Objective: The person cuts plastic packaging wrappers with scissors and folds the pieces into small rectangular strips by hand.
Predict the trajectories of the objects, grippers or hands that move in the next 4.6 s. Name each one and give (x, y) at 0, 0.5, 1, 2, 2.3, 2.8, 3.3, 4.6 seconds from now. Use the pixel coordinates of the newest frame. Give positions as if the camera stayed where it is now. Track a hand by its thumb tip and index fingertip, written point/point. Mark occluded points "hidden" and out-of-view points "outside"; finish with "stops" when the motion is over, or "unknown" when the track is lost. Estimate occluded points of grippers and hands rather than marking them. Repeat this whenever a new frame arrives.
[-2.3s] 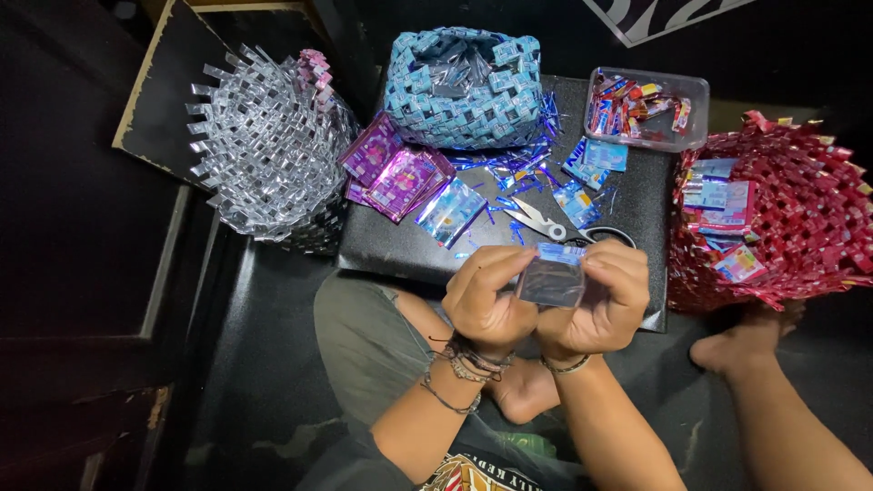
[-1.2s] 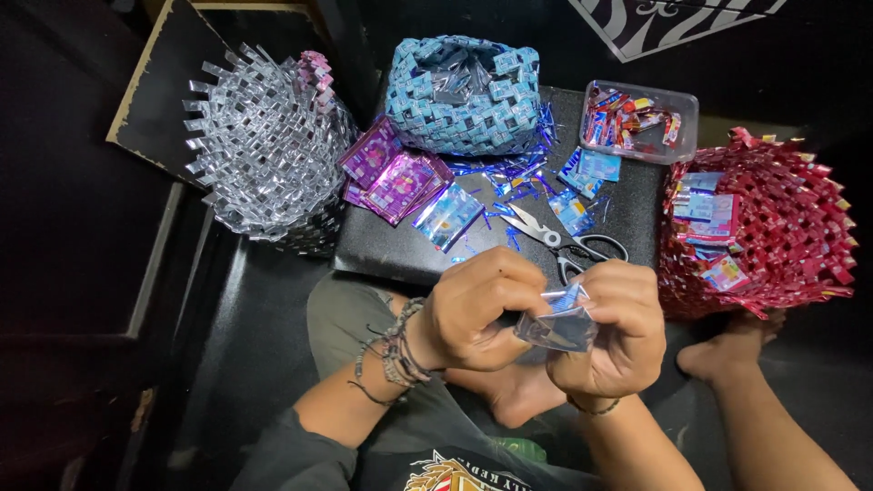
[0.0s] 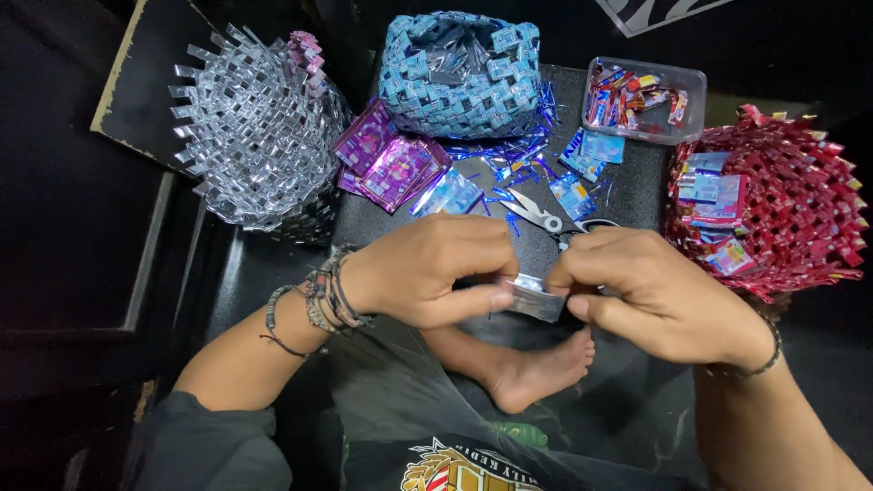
silver and blue foil wrapper piece: (535, 297) (533, 273) (534, 264) (526, 234) (525, 230) (520, 230) (519, 218) (537, 227)
left hand: (502, 297)/(501, 282) (518, 274)/(502, 275) (523, 251)/(516, 248) (529, 233)/(531, 231) (525, 222)/(530, 232) (496, 213)/(511, 243) (519, 227)/(520, 211) (522, 216)/(530, 220)
right hand: (582, 314)/(568, 309) (550, 278)/(563, 285) (545, 263)/(560, 273) (536, 232)/(539, 235) (534, 226)/(537, 234) (541, 218)/(535, 235) (514, 239)/(528, 201) (539, 235)/(545, 223)

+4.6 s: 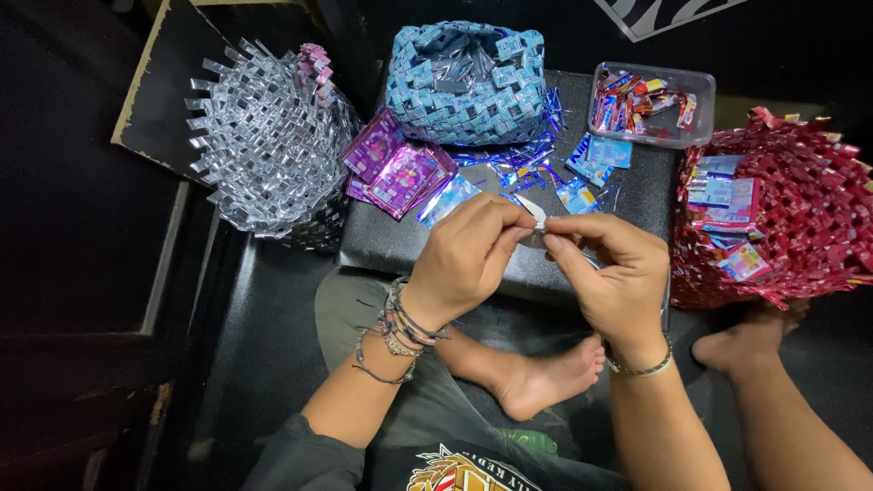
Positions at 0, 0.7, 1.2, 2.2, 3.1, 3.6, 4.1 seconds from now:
left hand: (523, 219)/(531, 224) (540, 225)/(540, 219) (541, 220)/(543, 218) (526, 214)/(527, 208) (518, 221)/(525, 223) (510, 223)/(515, 225) (536, 227)/(539, 216)
right hand: (542, 238)/(547, 226) (560, 226)/(571, 210) (551, 223)/(549, 220) (559, 222)/(556, 207) (546, 231)/(549, 227) (553, 233)/(556, 240) (554, 237)/(567, 222)

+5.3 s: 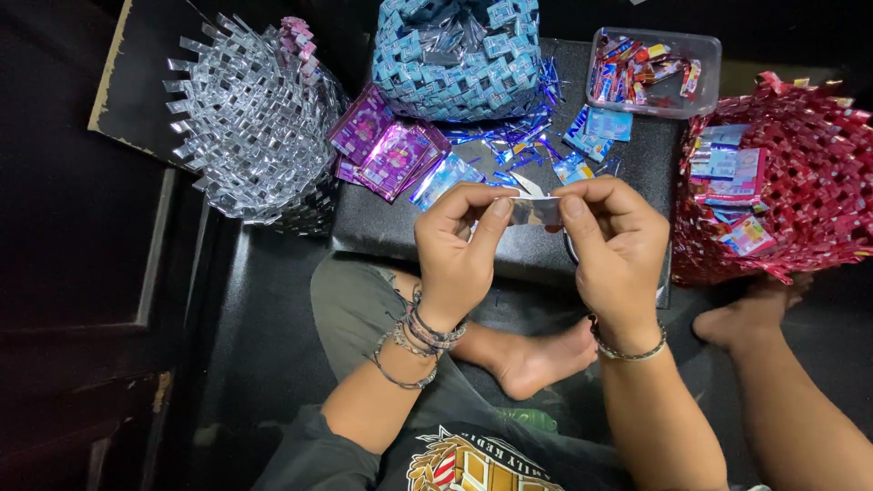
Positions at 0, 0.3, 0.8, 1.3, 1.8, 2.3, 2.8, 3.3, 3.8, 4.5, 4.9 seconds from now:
silver and blue foil wrapper piece: (535, 210) (533, 209) (543, 211) (528, 212) (521, 201) (530, 206) (538, 227) (547, 236) (546, 245) (568, 241) (575, 234)
left hand: (508, 196)/(520, 194) (523, 206)/(525, 199) (541, 212)/(539, 211) (505, 203)/(507, 203) (499, 226)/(498, 172) (528, 214)/(524, 206) (520, 225)/(528, 210) (514, 236)/(525, 228) (505, 249)/(514, 250) (553, 239)/(545, 269) (546, 237)/(545, 256)
right hand: (566, 199)/(557, 199) (537, 214)/(539, 208) (550, 209)/(550, 209) (551, 203)/(542, 203) (553, 213)/(552, 200) (539, 217)/(552, 185) (559, 227)/(552, 207) (580, 243)/(572, 230) (601, 269)/(574, 249) (613, 266)/(584, 249) (639, 211)/(582, 211)

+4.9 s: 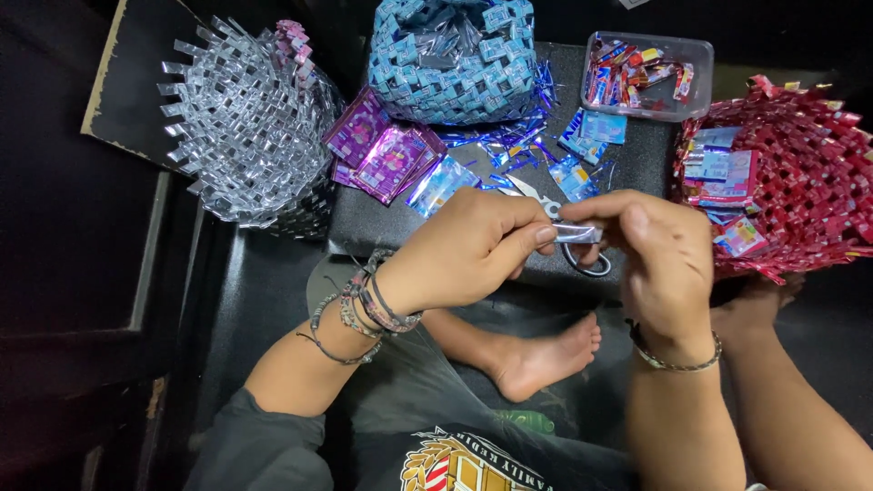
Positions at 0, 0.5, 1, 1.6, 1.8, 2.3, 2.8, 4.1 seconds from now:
silver and blue foil wrapper piece: (570, 233) (562, 234) (545, 221) (565, 199) (571, 198) (569, 187) (553, 180) (519, 189)
left hand: (542, 236)/(540, 256) (539, 231)/(539, 259) (547, 234)/(548, 233) (546, 192)/(566, 196) (566, 196)/(572, 195) (557, 186)/(563, 180) (530, 159)/(567, 186) (514, 207)/(509, 170)
right hand: (633, 211)/(577, 212) (573, 219)/(574, 262) (572, 217)/(567, 246) (593, 198)/(592, 200) (584, 198)/(587, 198) (582, 185)/(578, 179) (590, 174)/(578, 179) (534, 198)/(543, 175)

